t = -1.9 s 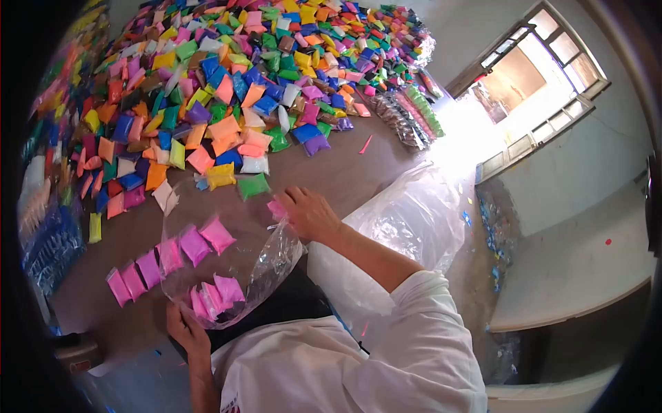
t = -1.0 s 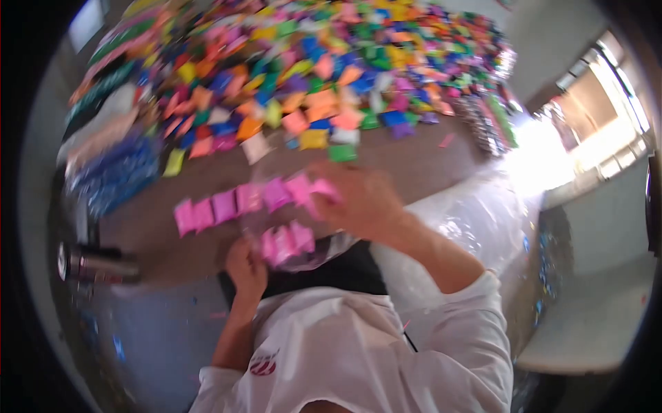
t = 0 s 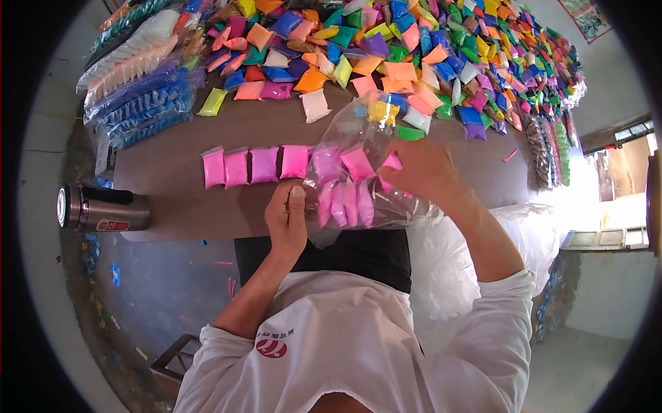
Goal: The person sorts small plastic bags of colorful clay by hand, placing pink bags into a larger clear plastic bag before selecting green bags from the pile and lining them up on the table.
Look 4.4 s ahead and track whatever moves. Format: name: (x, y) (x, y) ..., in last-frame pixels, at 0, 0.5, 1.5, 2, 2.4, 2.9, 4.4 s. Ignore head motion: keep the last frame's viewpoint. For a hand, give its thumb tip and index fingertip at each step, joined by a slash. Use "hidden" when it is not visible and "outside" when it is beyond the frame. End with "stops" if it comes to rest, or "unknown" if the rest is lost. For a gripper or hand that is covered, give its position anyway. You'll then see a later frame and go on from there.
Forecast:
large clear plastic bag: (362, 178) (370, 184) (373, 188) (349, 170) (356, 185) (354, 188) (353, 201)
pair of pink clay packets: (391, 171) (392, 192) (390, 209) (377, 184) (374, 208) (374, 213) (361, 232)
pink clay packet: (357, 164) (357, 164) (357, 164) (357, 164) (357, 164) (357, 164) (343, 155)
left hand: (298, 189)/(304, 187) (319, 187)/(319, 188) (317, 190)/(319, 189) (293, 179)/(300, 177) (297, 195)/(298, 198) (299, 197)/(302, 201) (306, 204)/(306, 208)
right hand: (387, 171)/(397, 162) (392, 209)/(386, 177) (383, 222)/(385, 199) (374, 199)/(382, 171) (378, 226)/(372, 192) (389, 212)/(379, 194) (350, 163)/(348, 145)

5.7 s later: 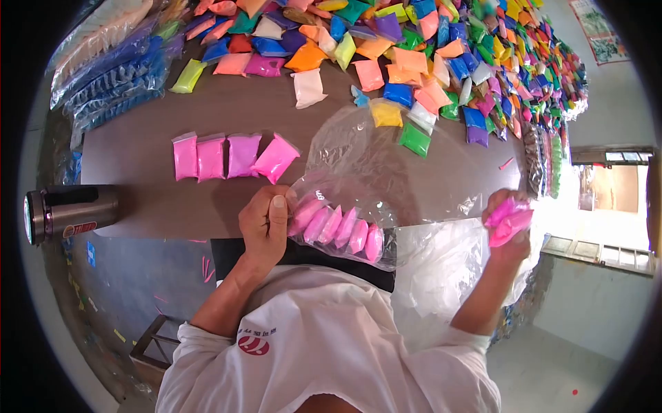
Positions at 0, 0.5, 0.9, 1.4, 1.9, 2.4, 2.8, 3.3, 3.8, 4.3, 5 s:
large clear plastic bag: (357, 196) (359, 195) (355, 175) (351, 178) (356, 186) (358, 178) (355, 178) (358, 188) (366, 201) (353, 202) (355, 202)
pair of pink clay packets: (366, 240) (370, 230) (371, 206) (371, 208) (375, 213) (381, 212) (381, 218) (380, 217) (369, 224) (361, 225) (367, 223)
pink clay packet: (509, 229) (448, 237) (479, 213) (409, 174) (401, 186) (411, 193) (404, 212) (401, 215) (382, 228) (369, 229) (380, 225)
purplish-pink clay packet: (503, 212) (439, 225) (475, 198) (427, 164) (423, 184) (420, 202) (417, 214) (417, 219) (407, 223) (399, 224) (407, 220)
pink clay packet: (275, 158) (275, 158) (275, 158) (275, 158) (275, 158) (275, 158) (275, 158) (275, 158) (272, 161) (278, 159) (253, 170)
left hand: (281, 195)/(290, 198) (277, 191)/(286, 196) (277, 186)/(284, 190) (279, 188)/(289, 191) (304, 209)/(294, 203) (313, 210)/(300, 202) (311, 206)/(300, 203) (311, 209)/(301, 203) stops
right hand: (518, 238)/(509, 191) (453, 244)/(447, 213) (484, 216)/(481, 181) (414, 173)/(425, 146) (406, 191)/(407, 169) (414, 199)/(420, 181) (416, 231)/(400, 194) (420, 206)/(413, 182) (267, 160)/(286, 121) (266, 169)/(272, 143) (241, 169)/(250, 147)

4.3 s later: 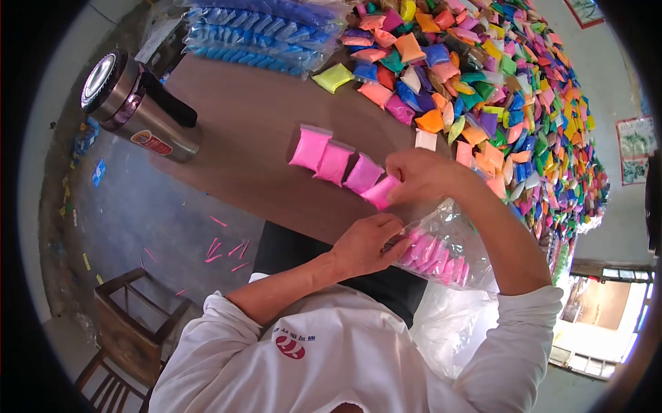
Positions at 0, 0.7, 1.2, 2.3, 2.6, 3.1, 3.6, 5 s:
large clear plastic bag: (445, 248) (442, 248) (451, 242) (450, 231) (449, 216) (441, 214) (441, 218) (435, 222)
pair of pink clay packets: (445, 266) (446, 266) (452, 266) (456, 264) (453, 245) (443, 248) (446, 251) (440, 254)
pink clay packet: (458, 269) (461, 269) (467, 267) (470, 266) (468, 248) (458, 251) (460, 254) (455, 259)
purplish-pink clay packet: (465, 274) (469, 272) (474, 272) (477, 267) (475, 254) (472, 262) (472, 267) (466, 272)
pink clay packet: (382, 191) (356, 189) (493, 198) (470, 244) (468, 224) (464, 236) (464, 242) (455, 253)
lilac-pink clay packet: (363, 173) (364, 172) (529, 188) (492, 213) (486, 217) hidden hidden hidden
left hand: (406, 243)/(400, 233) (405, 246)/(400, 233) (406, 241)/(398, 235) (404, 235)/(399, 232) (406, 206)/(397, 207) (396, 204)/(384, 209) stops
right hand: (389, 197)/(396, 178) (368, 187)/(376, 172) (523, 213)/(534, 170) (482, 245)/(487, 233) (484, 225)/(488, 210) (481, 236)/(482, 221) (476, 246)/(482, 231) (482, 260)/(481, 254)

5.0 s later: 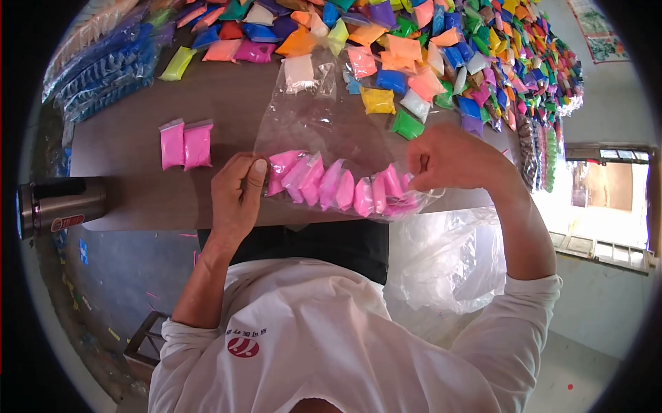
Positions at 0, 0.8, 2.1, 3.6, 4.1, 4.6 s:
large clear plastic bag: (331, 157) (329, 159) (335, 164) (329, 135) (328, 139) (330, 142)
pair of pink clay packets: (354, 194) (353, 198) (358, 205) (356, 169) stops
pink clay packet: (379, 193) (376, 196) (382, 207) (382, 170) (382, 174) (382, 177)
purplish-pink clay packet: (401, 205) (393, 213) (399, 223) (405, 184) (397, 188) (399, 187)
pink clay packet: (392, 181) (388, 181) (389, 188) (383, 145) stops
right hand: (422, 183)/(420, 174) (414, 219)/(417, 207) (414, 224)/(413, 216) (416, 177)/(416, 179) (415, 179)/(415, 184) (407, 177)/(406, 179)

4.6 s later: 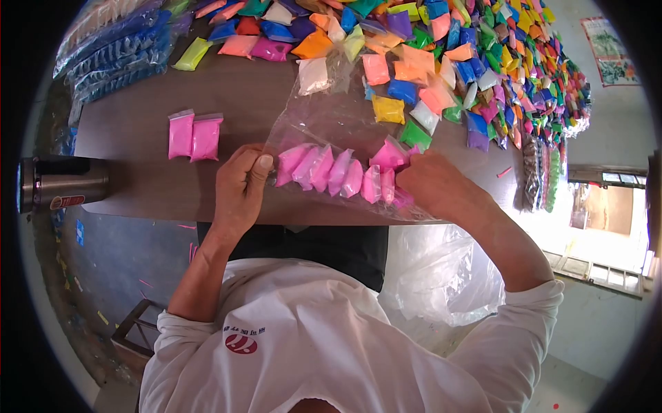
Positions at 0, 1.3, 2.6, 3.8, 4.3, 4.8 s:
large clear plastic bag: (339, 147) (336, 147) (339, 149) (342, 153) (343, 154) (346, 160)
pair of pink clay packets: (362, 181) (360, 183) (360, 185) (361, 190) (360, 190) (359, 196)
pink clay packet: (388, 186) (383, 188) (385, 189) (386, 194) (385, 195) (383, 203)
purplish-pink clay packet: (402, 196) (400, 190) (400, 195) (401, 202) (399, 202) (397, 212)
pink clay packet: (389, 156) (381, 153) (382, 153) (377, 157) (422, 171) (423, 205)
lilac-pink clay packet: hidden (399, 171) (414, 179) (414, 198) (412, 197) (409, 211)
right hand: (412, 188)/(410, 190) (410, 175)/(402, 161) (419, 172)/(417, 163) (379, 165)/(384, 148) (424, 170)/(431, 159) (428, 190)/(433, 189)

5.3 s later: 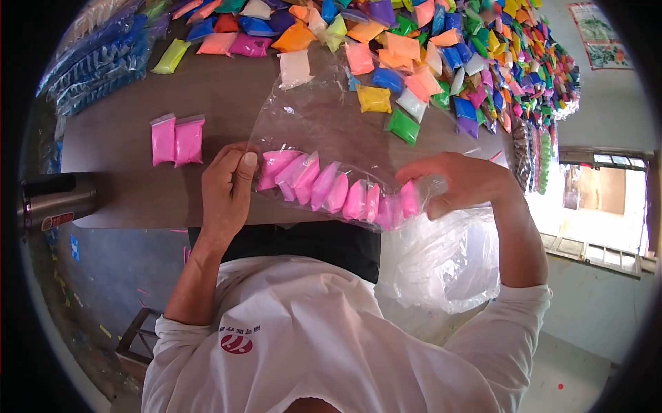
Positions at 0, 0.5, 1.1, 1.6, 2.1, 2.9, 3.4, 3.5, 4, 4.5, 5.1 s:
pair of pink clay packets: (345, 196) (349, 198) (347, 201) (348, 198) (353, 183) stops
pink clay packet: (371, 202) (373, 202) (371, 206) (372, 202) (377, 185) stops
purplish-pink clay packet: (385, 213) (387, 213) (385, 214) (388, 212) (390, 200) (389, 207) (389, 207) (389, 207) (390, 194) stops
pink clay packet: (410, 198) (410, 200) (409, 210) (411, 204) (411, 191) (417, 211) (415, 207) (414, 207) (414, 202) (412, 203) (413, 208)
right hand: (424, 220)/(403, 179) (410, 222)/(404, 194) (415, 231)/(404, 196) (410, 183)/(404, 178) (407, 184)/(405, 169) (414, 195)/(402, 163) (401, 207)/(399, 152) (410, 215)/(403, 156) (404, 198)/(414, 181) (402, 204)/(405, 181) (402, 201)/(406, 180)

